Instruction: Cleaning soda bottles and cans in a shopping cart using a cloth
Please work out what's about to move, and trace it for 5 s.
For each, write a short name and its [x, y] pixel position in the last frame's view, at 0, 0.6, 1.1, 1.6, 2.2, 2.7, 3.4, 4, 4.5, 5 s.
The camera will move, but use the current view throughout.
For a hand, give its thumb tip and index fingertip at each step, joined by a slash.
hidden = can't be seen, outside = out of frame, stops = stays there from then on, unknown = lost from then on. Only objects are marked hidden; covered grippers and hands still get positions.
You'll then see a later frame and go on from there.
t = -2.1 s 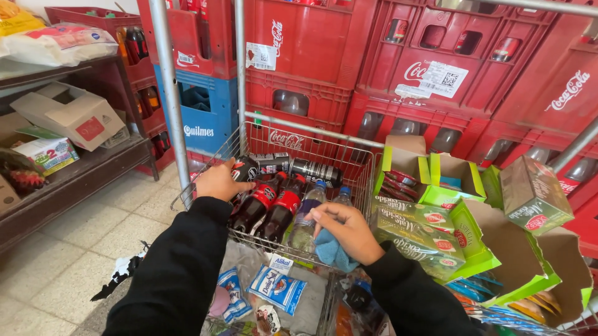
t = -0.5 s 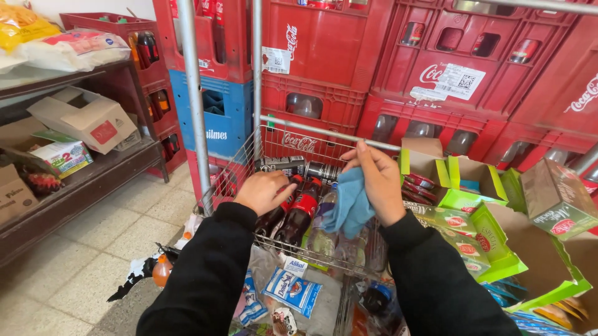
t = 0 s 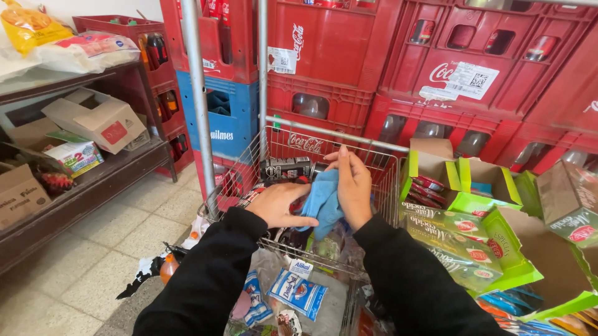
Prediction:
blue cleaning cloth: [322, 203] [309, 186] [311, 190] [303, 195] [296, 217] [343, 166] [340, 171] [341, 172] [327, 197] [331, 210]
Coca-Cola bottle with red cap: [291, 228] [291, 228] [291, 228] [291, 228] [291, 228] [291, 228] [315, 187] [323, 157] [338, 165] [336, 159]
left hand: [317, 226]/[314, 195] [295, 183]/[291, 181] [300, 193]/[308, 184] [309, 198]/[311, 183] [307, 195]/[306, 210] [299, 190]/[292, 179] [309, 190]/[287, 189] [309, 152]/[290, 143] [298, 145]/[309, 143] [291, 145]/[297, 141]
right hand: [344, 147]/[327, 157] [293, 198]/[314, 164] [322, 177]/[321, 173] [317, 187]/[326, 162] [302, 220]/[305, 185] [344, 175]/[354, 160] [344, 178]/[351, 165] [344, 178]/[349, 161] [302, 213]/[322, 190] [297, 195]/[304, 193]

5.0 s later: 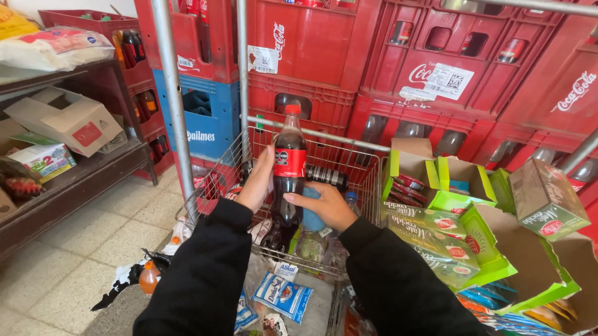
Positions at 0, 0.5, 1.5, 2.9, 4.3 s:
blue cleaning cloth: [312, 213] [308, 209] [257, 238] [262, 222] [268, 220]
Coca-Cola bottle with red cap: [289, 171] [268, 178] [290, 185] [298, 190] [300, 188]
left hand: [270, 147]/[277, 143] [257, 164]/[276, 173] [275, 187]/[296, 209] [266, 175]/[276, 207] [277, 190]/[293, 199]
right hand: [277, 198]/[284, 196] [287, 191]/[288, 187] [277, 263]/[259, 260] [284, 264]/[267, 255] [286, 254]/[267, 252]

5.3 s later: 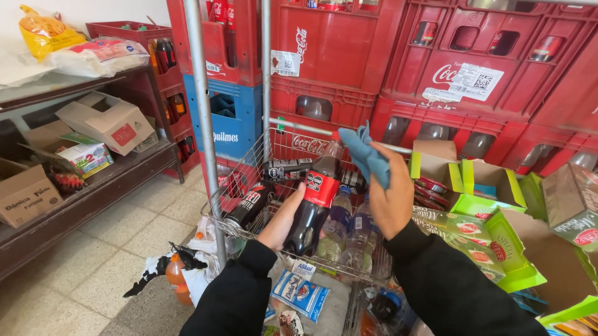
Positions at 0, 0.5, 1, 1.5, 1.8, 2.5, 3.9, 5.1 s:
blue cleaning cloth: [365, 154] [352, 196] [358, 186] [325, 168] [294, 211] [334, 160] [343, 157] [321, 177]
Coca-Cola bottle with red cap: [318, 195] [321, 195] [321, 195] [309, 208] [319, 186] [318, 198] [320, 199] [314, 205]
left hand: [305, 183]/[321, 203] [314, 192]/[320, 183] [314, 195]/[313, 182] [302, 186]/[312, 176] [303, 189]/[309, 177] [310, 192]/[319, 180] [307, 193]/[319, 182] [308, 192]/[312, 177]
right hand: [376, 163]/[374, 141] [332, 181]/[351, 199] [343, 169]/[350, 169] [327, 199]/[314, 172] [307, 244]/[286, 231] [342, 185]/[329, 166] [347, 182]/[338, 163] [327, 207]/[316, 200]

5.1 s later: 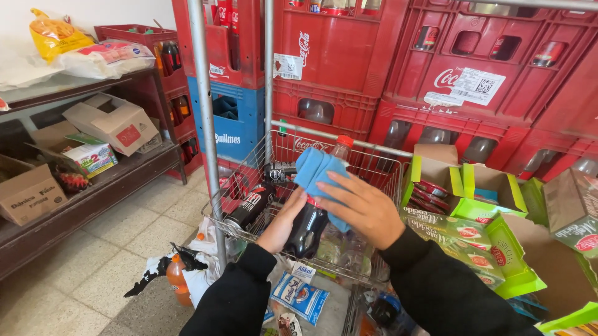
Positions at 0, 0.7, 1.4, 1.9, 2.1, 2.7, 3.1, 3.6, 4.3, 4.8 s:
blue cleaning cloth: [321, 179] [360, 189] [366, 166] [340, 166] [303, 199] [311, 183] [342, 162] [288, 238] [344, 156] [293, 221]
Coca-Cola bottle with red cap: [314, 207] [323, 201] [323, 199] [313, 200] [321, 189] [316, 206] [317, 202] [322, 196] [319, 202] [326, 193]
left hand: [308, 194]/[313, 179] [301, 192]/[313, 178] [309, 198]/[314, 185] [301, 191]/[313, 181] [299, 192]/[316, 207] [306, 197]/[313, 180] [305, 196]/[320, 185] [303, 195]/[312, 179] [307, 197]/[320, 185] [305, 201]/[319, 192]
right hand: [327, 209]/[315, 202] [358, 171]/[349, 164] [368, 174]/[374, 150] [335, 198]/[326, 171] [314, 241]/[295, 223] [320, 215]/[305, 205] [344, 189]/[329, 172] [308, 272]/[289, 263] [344, 183]/[336, 165] [310, 264]/[295, 250]

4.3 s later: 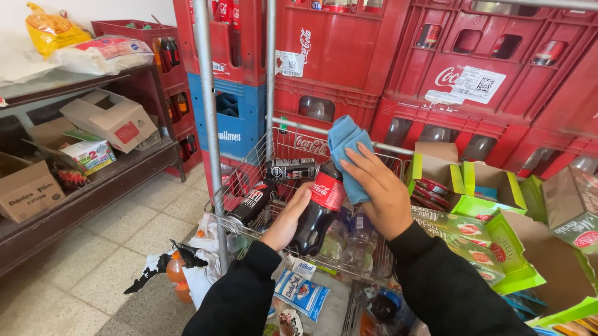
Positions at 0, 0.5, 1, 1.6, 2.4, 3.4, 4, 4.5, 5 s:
blue cleaning cloth: [349, 152] [298, 216] [350, 203] [344, 225] [401, 152] [292, 235] [350, 159] [336, 176] [310, 208]
Coca-Cola bottle with red cap: [323, 198] [328, 190] [326, 188] [325, 192] [325, 193] [322, 192] [328, 197] [323, 205] [332, 185]
left hand: [311, 193]/[323, 181] [308, 197]/[322, 189] [309, 192]/[324, 184] [327, 207]/[317, 182] [311, 195]/[319, 178] [307, 191]/[317, 181] [317, 194]/[323, 178] stops
right hand: [350, 179]/[341, 161] [316, 259]/[300, 245] [372, 199]/[373, 176] [338, 188]/[344, 207] [427, 155]/[433, 139] [314, 269]/[293, 261] [373, 162]/[366, 145] [333, 195]/[342, 166] [319, 224]/[303, 217]

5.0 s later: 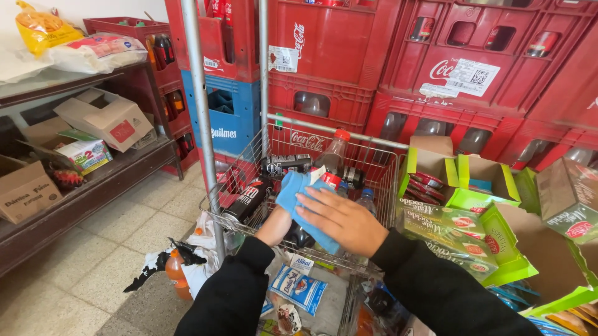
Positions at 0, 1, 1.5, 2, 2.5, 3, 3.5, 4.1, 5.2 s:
blue cleaning cloth: [304, 203] [324, 181] [328, 228] [364, 169] [360, 189] [352, 174] [352, 181] [352, 172] [357, 179]
Coca-Cola bottle with red cap: [327, 181] [313, 203] [312, 185] [323, 195] [326, 204] [321, 196] [321, 200] [320, 193] [279, 178]
left hand: [308, 187]/[313, 175] [306, 188]/[316, 175] [318, 202]/[306, 171] [333, 219]/[319, 180] [326, 220]/[321, 183] [325, 215]/[316, 177] [326, 217]/[320, 180] [324, 213]/[313, 175] [301, 187]/[266, 162]
right hand: [313, 220]/[297, 213] [327, 214]/[317, 195] [341, 228]/[330, 218] [371, 185]/[379, 175] [367, 192]/[363, 169] [356, 195]/[363, 172] [349, 200]/[339, 189] [357, 194]/[363, 169] [372, 167]/[357, 176]

